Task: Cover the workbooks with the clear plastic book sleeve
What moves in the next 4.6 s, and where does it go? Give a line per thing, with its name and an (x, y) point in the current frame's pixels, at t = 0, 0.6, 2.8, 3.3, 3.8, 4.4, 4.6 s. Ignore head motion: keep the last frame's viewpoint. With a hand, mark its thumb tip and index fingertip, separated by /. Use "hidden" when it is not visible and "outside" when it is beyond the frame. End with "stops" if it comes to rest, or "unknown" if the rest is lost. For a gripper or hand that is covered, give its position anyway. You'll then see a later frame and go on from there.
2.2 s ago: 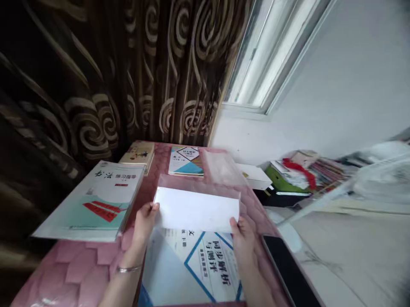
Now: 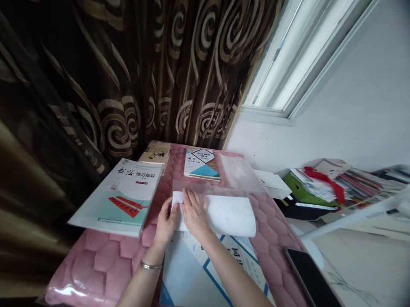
Chinese language workbook: (213, 249) (213, 249) (209, 244) (214, 241) stops
clear plastic book sleeve: (215, 208) (215, 207) (211, 197) (212, 191) (213, 192) (216, 190) (217, 191)
left hand: (177, 205)/(176, 198) (172, 210)/(174, 204) (170, 196)/(168, 193) (177, 184)/(173, 181) (183, 188)/(176, 180) (178, 196)/(170, 196) (178, 195)/(174, 198)
right hand: (184, 203)/(182, 189) (187, 194)/(183, 192) (233, 217)/(249, 207) unknown

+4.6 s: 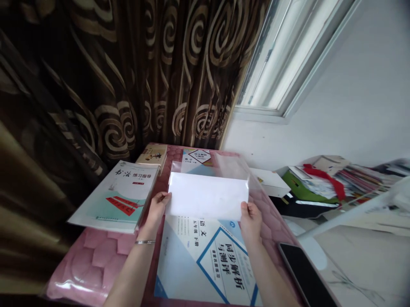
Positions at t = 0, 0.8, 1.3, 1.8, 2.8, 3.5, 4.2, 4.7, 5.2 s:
clear plastic book sleeve: (209, 189) (213, 192) (211, 192) (211, 194) (202, 192) stops
right hand: (243, 203)/(241, 207) (245, 213)/(244, 214) (244, 213)/(243, 214) (245, 214)/(243, 216) (240, 209)/(239, 215) (242, 207)/(239, 211) (240, 203)/(240, 210) (242, 202)/(242, 206) (243, 203)/(242, 213)

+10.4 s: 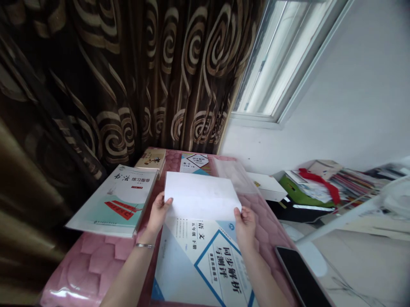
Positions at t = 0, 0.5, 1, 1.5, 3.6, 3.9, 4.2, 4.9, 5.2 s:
Chinese language workbook: (203, 237) (203, 237) (203, 239) (203, 240) (201, 230) (208, 226) (212, 232) stops
clear plastic book sleeve: (202, 192) (201, 190) (201, 193) (200, 193) (166, 214) (214, 226) (219, 233) (212, 233) (212, 232)
left hand: (172, 199)/(170, 195) (173, 197)/(168, 187) (171, 194)/(168, 186) (172, 187)/(169, 184) (155, 236)/(147, 232) (220, 256)/(231, 249) (242, 280)/(240, 270) (208, 237)/(203, 220) (206, 234)/(197, 216)

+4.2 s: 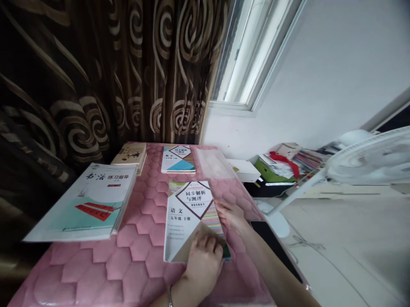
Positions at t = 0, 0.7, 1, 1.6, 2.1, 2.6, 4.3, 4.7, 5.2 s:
Chinese language workbook: (193, 219) (194, 220) (195, 219) (192, 221) (182, 219) (182, 219) (179, 215) (182, 216) (182, 218)
clear plastic book sleeve: (200, 219) (194, 220) (195, 219) (192, 221) (182, 219) (182, 219) (179, 215) (182, 216) (182, 218)
left hand: (221, 257)/(219, 249) (190, 225)/(186, 209) (188, 223)/(180, 207) (165, 201)/(171, 192) (195, 220)/(196, 205) (178, 207)/(170, 195) unknown

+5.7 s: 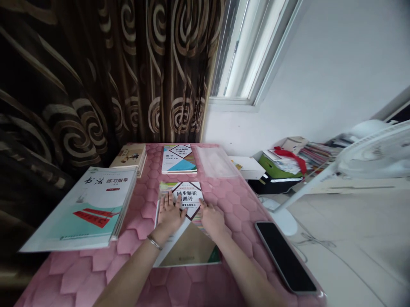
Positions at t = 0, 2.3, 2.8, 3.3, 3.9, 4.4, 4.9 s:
left hand: (185, 209)/(179, 195) (155, 202)/(157, 211) (155, 204)/(156, 210) (157, 205)/(157, 211) (156, 211)/(153, 204) (158, 211)/(157, 199) (177, 223)/(168, 206)
right hand: (206, 210)/(200, 200) (203, 219)/(201, 216) unknown

